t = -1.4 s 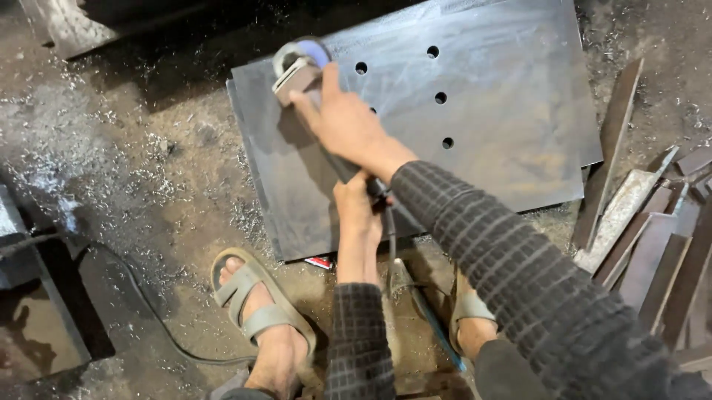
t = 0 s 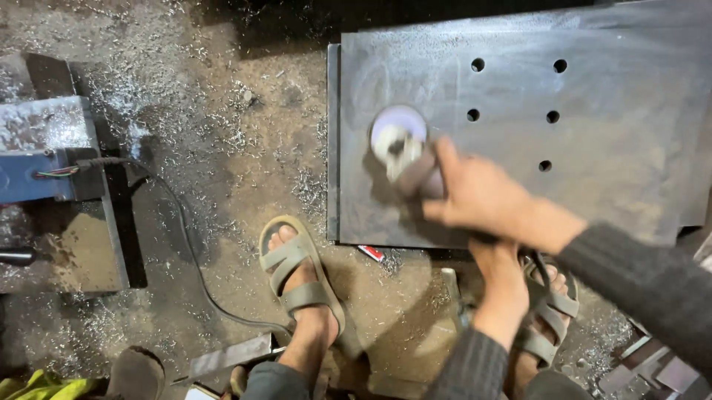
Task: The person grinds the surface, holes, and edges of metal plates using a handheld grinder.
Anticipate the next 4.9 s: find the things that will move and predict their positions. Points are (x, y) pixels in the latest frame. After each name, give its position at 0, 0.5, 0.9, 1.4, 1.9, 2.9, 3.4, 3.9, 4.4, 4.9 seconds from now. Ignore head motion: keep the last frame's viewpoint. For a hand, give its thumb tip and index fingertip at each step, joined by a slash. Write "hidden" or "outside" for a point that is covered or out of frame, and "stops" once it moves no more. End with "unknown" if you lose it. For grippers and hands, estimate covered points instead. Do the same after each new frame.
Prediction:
angle grinder with purple disc: (425, 178) (466, 105) (417, 226) (459, 140) (495, 179) (635, 165) (453, 152) outside (439, 173) (624, 192)
left hand: (507, 222)/(491, 206) (525, 178)/(511, 166) (498, 261)/(476, 248) (519, 204)/(506, 191) (543, 252)/(528, 238) (621, 261)/(613, 247) (501, 227)/(500, 216) (687, 246)/(659, 236) (483, 240)/(481, 234) (614, 286)/(596, 269)
right hand: (425, 202)/(440, 150) (446, 132)/(485, 83) (423, 245)/(437, 191) (450, 163)/(483, 113) (474, 199)/(516, 160) (592, 176)/(700, 122) (452, 175)/(492, 101) (679, 155)/outside (445, 201)/(481, 133) (589, 201)/(675, 169)

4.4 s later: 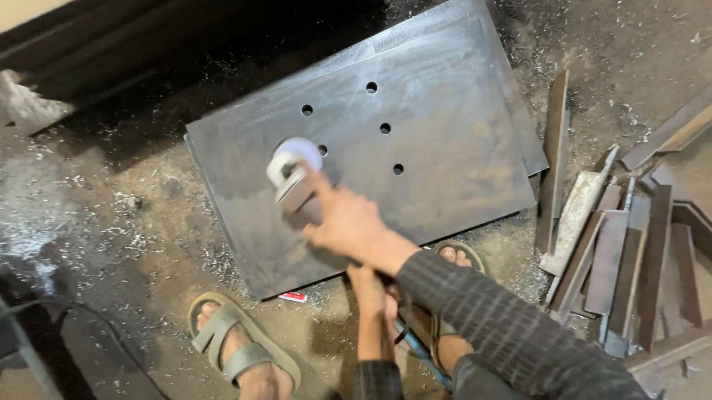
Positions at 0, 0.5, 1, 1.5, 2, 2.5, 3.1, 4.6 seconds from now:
angle grinder with purple disc: (308, 204) (455, 167) (366, 216) (437, 236) (431, 209) (526, 178) (514, 215) (366, 206)
left hand: (376, 246)/(377, 241) (480, 245)/(468, 235) (422, 270)/(418, 256) (473, 316)/(463, 306) (469, 288)/(450, 275) (515, 257)/(494, 235) (580, 249)/(561, 231) (447, 240)/(435, 226)
right hand: (313, 228)/(320, 161) (433, 183)/(481, 136) (360, 238)/(385, 170) (422, 240)/(461, 191) (414, 218)/(451, 164) (499, 178)/(559, 140) (495, 229)/(563, 197) (364, 237)/(390, 178)

